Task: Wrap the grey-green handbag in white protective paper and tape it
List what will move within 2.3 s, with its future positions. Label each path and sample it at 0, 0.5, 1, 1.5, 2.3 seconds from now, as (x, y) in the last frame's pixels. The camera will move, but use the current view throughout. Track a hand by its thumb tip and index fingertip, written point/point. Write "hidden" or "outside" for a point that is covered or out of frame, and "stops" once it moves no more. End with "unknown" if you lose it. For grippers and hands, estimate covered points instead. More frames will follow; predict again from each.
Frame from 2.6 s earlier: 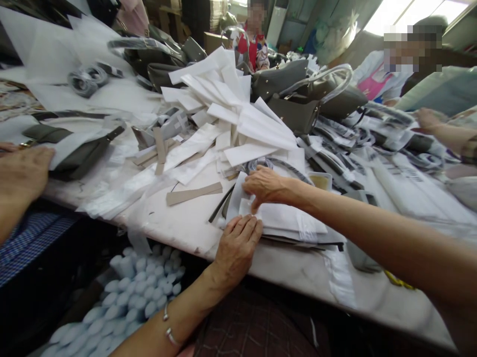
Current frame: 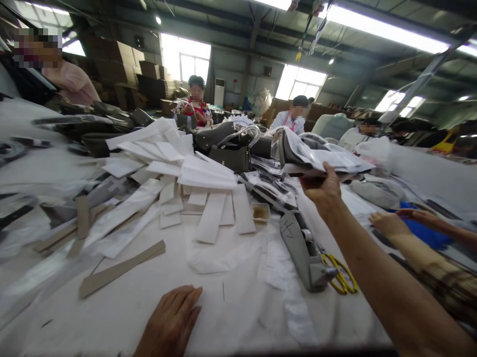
grey-green handbag wrapped in white paper: (322, 156) (282, 185) stops
grey-green handbag with white-wrapped handles: (230, 159) (230, 159) (230, 159) (230, 159) (235, 149)
left hand: (195, 306)/(202, 292) (194, 302)/(199, 298) (191, 275)/(194, 271) (215, 154)/(218, 145) (225, 140)/(226, 141)
right hand: (322, 162)/(319, 160) (263, 190)/(262, 189) (208, 224)/(208, 227) stops

